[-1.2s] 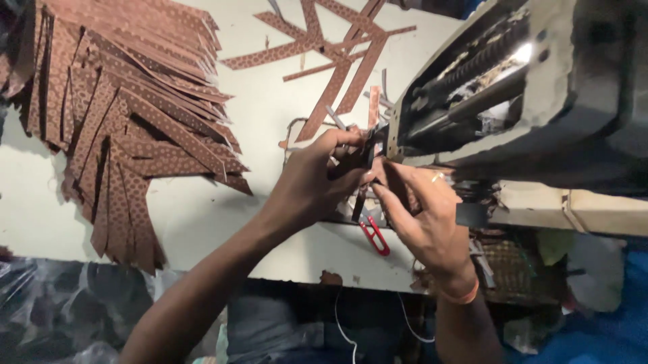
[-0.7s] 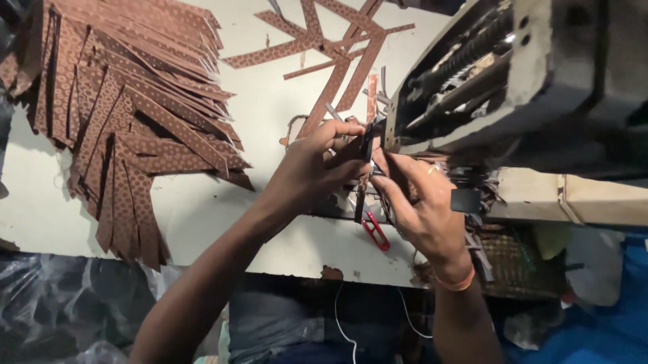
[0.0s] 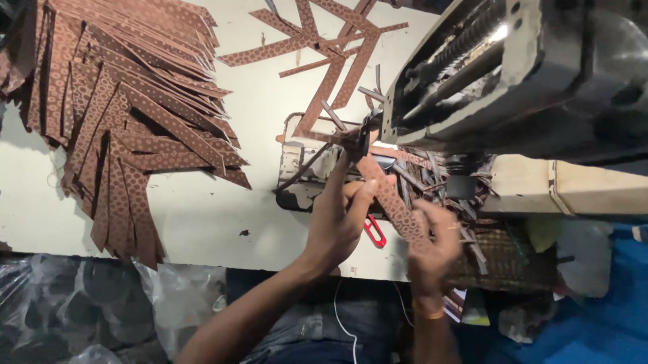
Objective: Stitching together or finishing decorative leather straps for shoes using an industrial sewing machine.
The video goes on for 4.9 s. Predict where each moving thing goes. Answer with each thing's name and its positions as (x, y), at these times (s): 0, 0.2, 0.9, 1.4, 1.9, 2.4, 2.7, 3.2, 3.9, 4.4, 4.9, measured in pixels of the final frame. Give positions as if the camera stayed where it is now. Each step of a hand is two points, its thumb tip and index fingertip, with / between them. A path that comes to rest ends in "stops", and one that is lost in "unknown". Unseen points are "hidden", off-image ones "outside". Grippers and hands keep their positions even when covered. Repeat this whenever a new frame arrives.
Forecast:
red thread snips: (375, 231) (366, 232) (348, 217) (351, 206) (353, 197) (363, 206) stops
brown patterned leather strap: (312, 161) (310, 171) (320, 162) (288, 189) (262, 77) stops
brown patterned leather strap: (390, 202) (390, 202) (402, 199) (402, 199) (390, 189) (316, 102) (313, 87) (317, 77) (310, 94) (303, 123) (303, 123)
left hand: (369, 189)/(353, 148) (362, 199)/(338, 153) (307, 181)/(308, 161) (276, 214)/(279, 195) (341, 141)/(352, 142) (351, 184)/(352, 151) (350, 168)/(350, 138) (354, 162)/(353, 136) (331, 96)/(337, 114) (339, 235)/(347, 237) (364, 270)/(367, 268)
right hand: (415, 213)/(419, 203) (358, 237)/(373, 219) (354, 197)/(337, 203) (344, 195)/(326, 207) (351, 229)/(361, 209) (382, 187)/(376, 151) (381, 185)/(378, 147) (551, 205)/(568, 178) (533, 224)/(535, 216) (433, 202)/(437, 197) (420, 220)/(423, 212)

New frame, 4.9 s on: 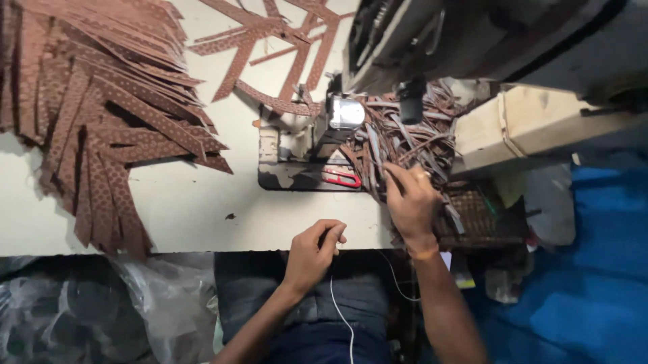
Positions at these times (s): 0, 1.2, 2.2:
red thread snips: (341, 178) (319, 206) (319, 208)
thin leather offcut: (379, 162) (305, 197) (305, 200)
left hand: (339, 225)/(343, 224) (287, 218)/(287, 215) (274, 226)/(270, 228)
right hand: (386, 170)/(387, 161) (317, 210)/(316, 200) (307, 217)/(311, 215)

